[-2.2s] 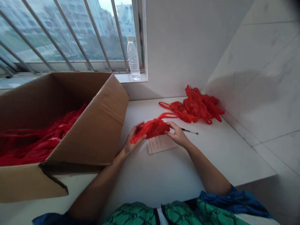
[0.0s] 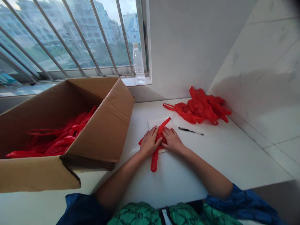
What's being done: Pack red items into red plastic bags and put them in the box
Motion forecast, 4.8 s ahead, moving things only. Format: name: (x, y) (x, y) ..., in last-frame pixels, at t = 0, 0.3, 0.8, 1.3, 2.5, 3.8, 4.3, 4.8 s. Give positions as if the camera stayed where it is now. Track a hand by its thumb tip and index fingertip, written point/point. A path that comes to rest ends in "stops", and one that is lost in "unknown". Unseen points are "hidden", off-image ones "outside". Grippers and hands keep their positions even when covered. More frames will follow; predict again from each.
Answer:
filled red plastic bag: (158, 139) (157, 140) (157, 142) (160, 136) (160, 137) (165, 140) (161, 136) (162, 134)
left hand: (160, 137)/(158, 127) (149, 133)/(150, 129) (150, 133)/(150, 130) (155, 135)/(153, 131) (150, 132)/(153, 131) (163, 132)/(161, 135) (153, 130)/(151, 126) (162, 135)/(162, 125)
right hand: (160, 142)/(160, 130) (163, 136)/(164, 132) (165, 132)/(163, 133) (170, 125)/(166, 126) (164, 131)/(161, 131) (165, 133)/(165, 130) (175, 129)/(171, 126) (160, 134)/(161, 124)

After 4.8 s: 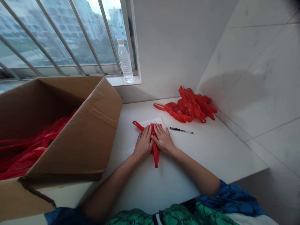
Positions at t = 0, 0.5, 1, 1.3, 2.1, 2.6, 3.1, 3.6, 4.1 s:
filled red plastic bag: (154, 137) (153, 137) (153, 140) (154, 144) (154, 139) (155, 140) (155, 139) (156, 138) (154, 136)
left hand: (154, 138)/(153, 127) (153, 138)/(153, 128) (147, 135)/(148, 132) (150, 133)/(149, 128) (155, 141)/(157, 134) (157, 144)/(154, 131) (156, 144)/(154, 131) (159, 134)/(152, 136) (151, 125)/(151, 124)
right hand: (152, 136)/(153, 126) (152, 137)/(153, 126) (157, 129)/(156, 127) (158, 130)/(159, 130) (155, 133)/(154, 125) (153, 136)/(154, 125) (154, 134)/(155, 125) (172, 122)/(166, 125) (163, 132)/(156, 130)

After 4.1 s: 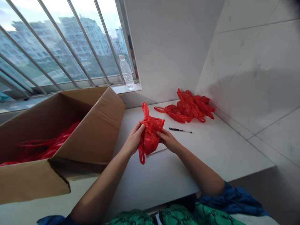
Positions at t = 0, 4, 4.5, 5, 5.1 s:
filled red plastic bag: (150, 134) (92, 138) (84, 135) hidden hidden
left hand: (146, 124)/(147, 123) (88, 137)/(97, 132) (77, 124)/(87, 122) (100, 182)/(111, 177) (125, 177)/(135, 176)

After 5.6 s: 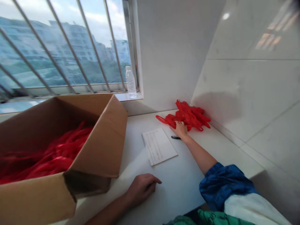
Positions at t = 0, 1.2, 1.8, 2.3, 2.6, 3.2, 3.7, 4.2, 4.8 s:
filled red plastic bag: (174, 121) (154, 142) (157, 147) (154, 144) (156, 146) (159, 142) (163, 150) (160, 146) (159, 147)
left hand: (155, 184)/(161, 185) (145, 147)/(143, 138) (156, 144)/(158, 141) (147, 141)/(148, 138) (153, 144)/(154, 144) (143, 138)/(145, 139) (149, 152)/(150, 159) (154, 152)/(146, 153) (147, 159)/(147, 150)
right hand: (172, 126)/(174, 122) (164, 138)/(159, 132) (161, 143)/(160, 143) (166, 140)/(166, 140) (159, 141)/(160, 141) (176, 126)/(176, 130) (167, 146)/(164, 149) (168, 147)/(167, 143) (172, 128)/(168, 128)

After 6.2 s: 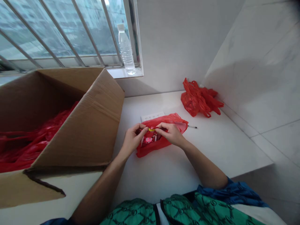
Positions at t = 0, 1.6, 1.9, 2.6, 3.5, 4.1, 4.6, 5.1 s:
small red and white packet: hidden hidden (161, 123) (155, 129) (151, 131) (151, 131) hidden hidden
left hand: (148, 128)/(147, 131) (147, 138)/(146, 136) (147, 138)/(147, 137) (152, 134)/(150, 136) (148, 138)/(148, 133) (148, 145)/(148, 135) (142, 142)/(143, 136) (146, 133)/(144, 131)
right hand: (157, 129)/(156, 132) (165, 133)/(157, 127) (164, 123)/(160, 122) (154, 131)/(152, 130) (168, 138)/(163, 134) (160, 131)/(155, 126) unknown

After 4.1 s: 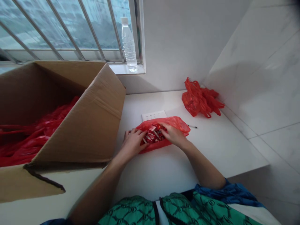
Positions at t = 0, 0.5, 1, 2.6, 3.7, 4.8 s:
filled red plastic bag: (158, 133) (157, 135) (157, 134) (156, 126) (156, 131) (152, 132)
left hand: (148, 143)/(148, 133) (143, 140)/(143, 134) (147, 131)/(145, 129) unknown

